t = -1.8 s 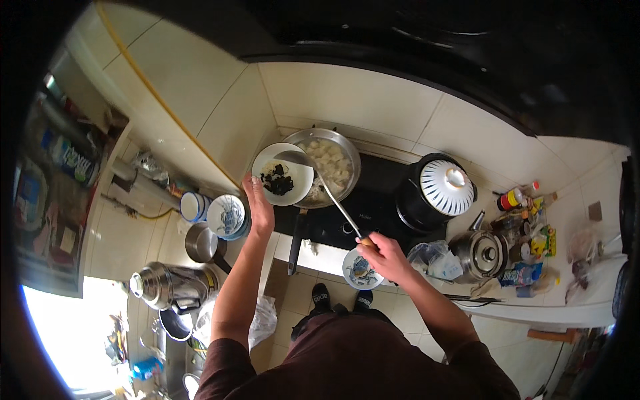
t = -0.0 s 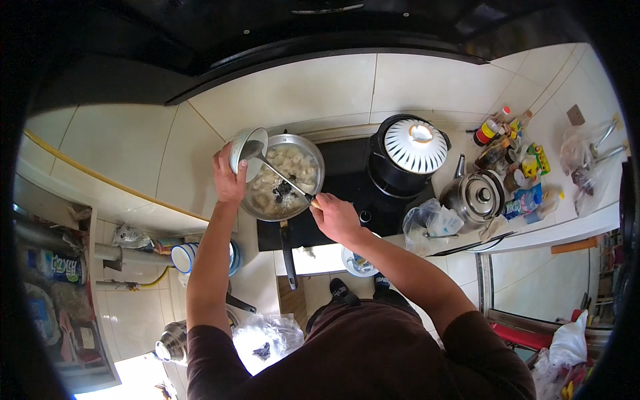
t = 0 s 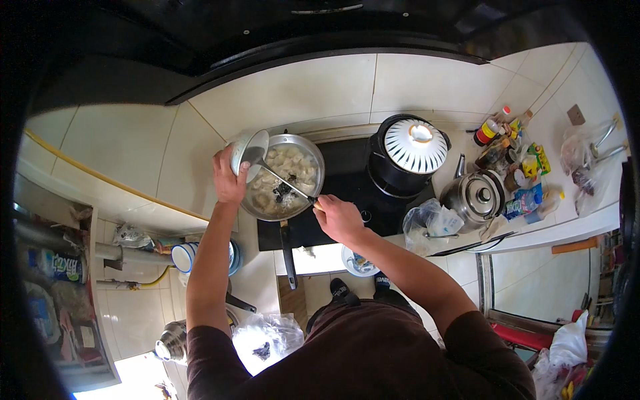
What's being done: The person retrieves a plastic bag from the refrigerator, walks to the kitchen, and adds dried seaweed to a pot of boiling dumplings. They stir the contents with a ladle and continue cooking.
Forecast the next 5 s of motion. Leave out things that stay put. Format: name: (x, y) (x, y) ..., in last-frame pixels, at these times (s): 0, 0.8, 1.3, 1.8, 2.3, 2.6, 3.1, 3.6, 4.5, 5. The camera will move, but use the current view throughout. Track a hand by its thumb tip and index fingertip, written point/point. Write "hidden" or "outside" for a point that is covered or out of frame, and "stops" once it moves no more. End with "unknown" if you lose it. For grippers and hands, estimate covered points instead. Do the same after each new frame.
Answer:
plain white bowl: (250, 155) (241, 155) (224, 177) (255, 280) (265, 286) (257, 284) stops
metal ladle with yellow and black handle: (290, 185) (281, 188) (323, 189) (332, 200) (331, 196) (332, 199) (325, 197) (327, 195) (331, 204) (340, 200)
left hand: (247, 162)/(230, 144) (218, 162)/(210, 150) (207, 192)/(197, 186) (245, 300)/(246, 294) (257, 303)/(259, 300) (253, 299)/(257, 294) (252, 298)/(253, 294) (274, 309)/(275, 305) (297, 318)/(301, 313) (302, 317)/(306, 313)
right hand: (319, 208)/(324, 206) (316, 220)/(323, 215) (352, 214)/(359, 211) (358, 211)/(363, 207) (361, 211)/(367, 207) (360, 211)/(366, 208) (348, 214)/(358, 213) (353, 213)/(364, 211) (359, 215)/(368, 211) (369, 211)/(376, 207)

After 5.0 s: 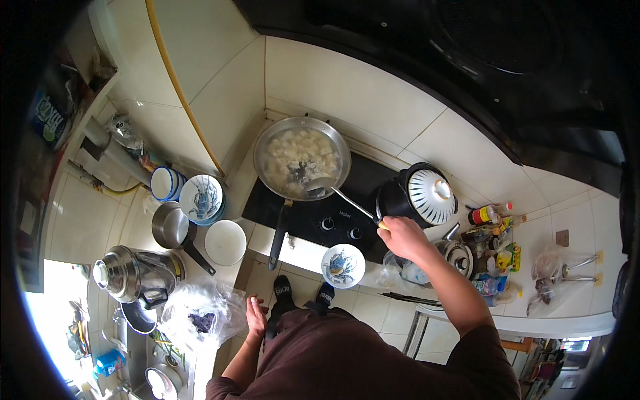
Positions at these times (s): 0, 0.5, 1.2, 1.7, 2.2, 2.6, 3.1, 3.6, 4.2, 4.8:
metal ladle with yellow and black handle: (358, 207) (358, 203) (359, 204) (358, 209) (345, 197) (373, 195) (335, 201) (312, 180) (384, 165) (339, 196)
left hand: (253, 298)/(257, 295) (252, 301)/(255, 298) (253, 301)/(257, 299) (254, 301)/(258, 299) (252, 302)/(256, 299) (252, 301)/(258, 300) (251, 306)/(259, 306) (256, 336)/(265, 339) stops
right hand: (379, 230)/(386, 229) (378, 226)/(385, 226) (380, 226)/(386, 226) (379, 229)/(387, 229) (363, 219)/(371, 220) (400, 215)/(403, 214) (354, 224)/(359, 219) (327, 202)/(332, 201) (415, 177)/(412, 174) (362, 218)/(366, 212)

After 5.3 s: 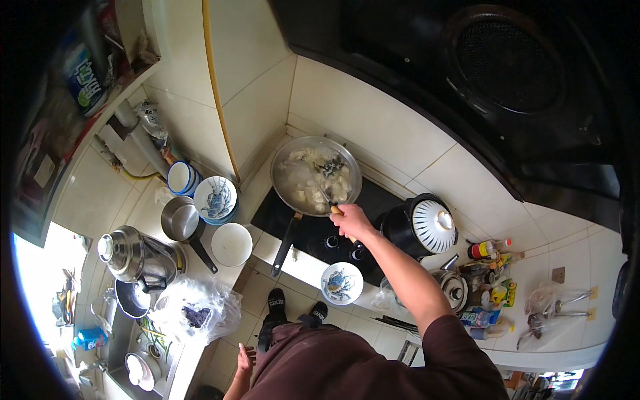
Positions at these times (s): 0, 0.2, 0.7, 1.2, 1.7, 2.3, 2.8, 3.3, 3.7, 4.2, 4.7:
metal ladle with yellow and black handle: (327, 198) (352, 184) (376, 213) (331, 213) (344, 204) (367, 222) (370, 220) (370, 220) (371, 221) (380, 217) (357, 216)
left hand: (239, 343)/(253, 347) (239, 344)/(253, 350) (236, 340)/(249, 344) (244, 339)/(253, 348) (302, 292)/(298, 293) (326, 251)/(331, 239) (332, 247)/(328, 247) (333, 248)/(328, 247) (335, 247)/(329, 246) (333, 257)/(319, 242) (255, 340)/(249, 337)
right hand: (334, 216)/(339, 220) (368, 211)/(372, 208) (401, 231)/(402, 227) (349, 236)/(355, 234) (354, 232)/(360, 235) (373, 259)/(374, 262) (377, 259)/(377, 259) (377, 258)/(377, 257) (378, 260)/(379, 261) (401, 245)/(404, 241) (386, 238)/(382, 228)

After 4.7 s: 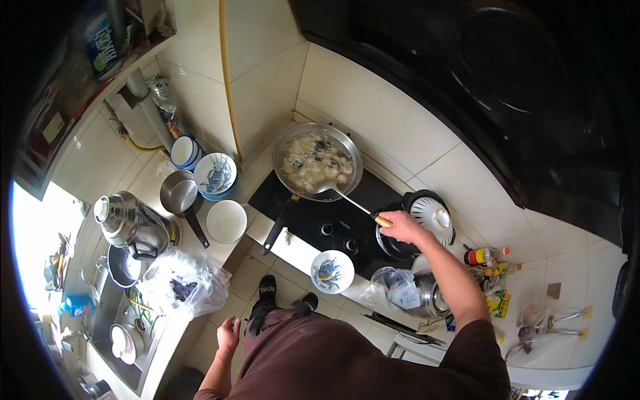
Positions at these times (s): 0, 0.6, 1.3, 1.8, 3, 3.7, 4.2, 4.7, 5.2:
metal ladle with yellow and black handle: (356, 204) (324, 186) (380, 201) (338, 195) (368, 200) (336, 176) (388, 186) (354, 199) (332, 179)
left hand: (240, 321)/(235, 317) (236, 336)/(241, 343) (235, 324)/(238, 332) (234, 328)/(237, 335) (233, 324)/(237, 333) (234, 330)/(237, 339) (235, 326)/(237, 335) (236, 322)/(238, 330) (236, 332)/(240, 343)
right hand: (383, 229)/(380, 218) (338, 211)/(344, 211) (408, 223)/(409, 217) (358, 222)/(363, 219) (395, 223)/(397, 218) (353, 200)/(357, 197) (414, 209)/(415, 201) (380, 222)/(383, 218) (347, 203)/(353, 202)

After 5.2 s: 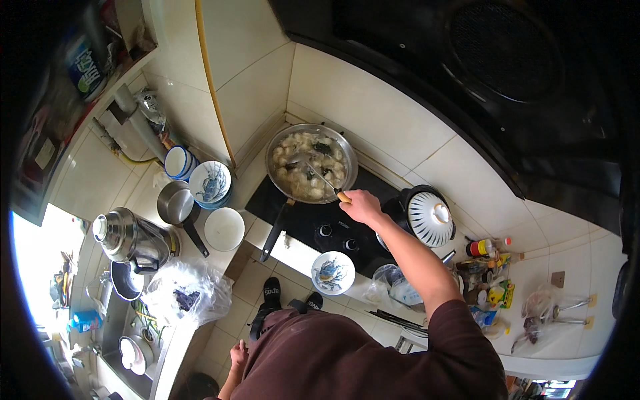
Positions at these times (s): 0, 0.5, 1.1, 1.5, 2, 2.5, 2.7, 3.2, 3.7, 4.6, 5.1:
metal ladle with yellow and black handle: (326, 181) (383, 180) (342, 186) (341, 175) (370, 197) (343, 186) (336, 181) (336, 164) (339, 168) (335, 194) (348, 201)
right hand: (343, 204)/(348, 202) (413, 200)/(411, 193) (365, 207)/(369, 203) (358, 200)/(365, 201) (401, 218)/(404, 213) (367, 207)/(369, 203) (357, 201)/(361, 197) (345, 188)/(347, 195) (354, 192)/(354, 198) (355, 219)/(356, 224) (374, 232)/(379, 231)

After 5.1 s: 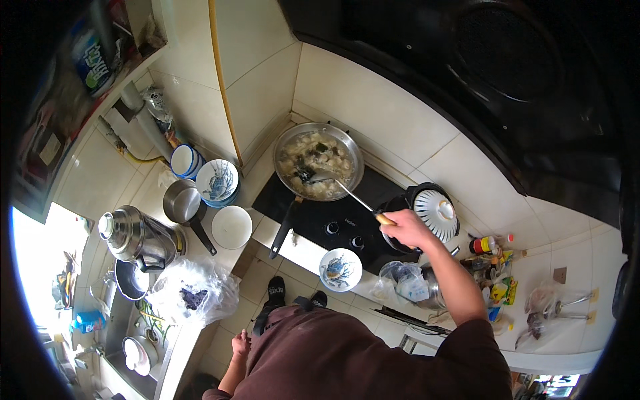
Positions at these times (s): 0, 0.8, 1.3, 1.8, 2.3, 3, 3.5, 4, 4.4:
metal ladle with yellow and black handle: (357, 198) (342, 193) (357, 197) (368, 203) (369, 205) (331, 179) (347, 166) (372, 197) (339, 182)
right hand: (382, 229)/(387, 228) (362, 219)/(369, 217) (376, 225)/(381, 220) (396, 229)/(399, 224) (399, 230)/(403, 227) (347, 202)/(353, 204) (358, 187)/(363, 186) (401, 217)/(404, 213) (358, 205)/(364, 201)

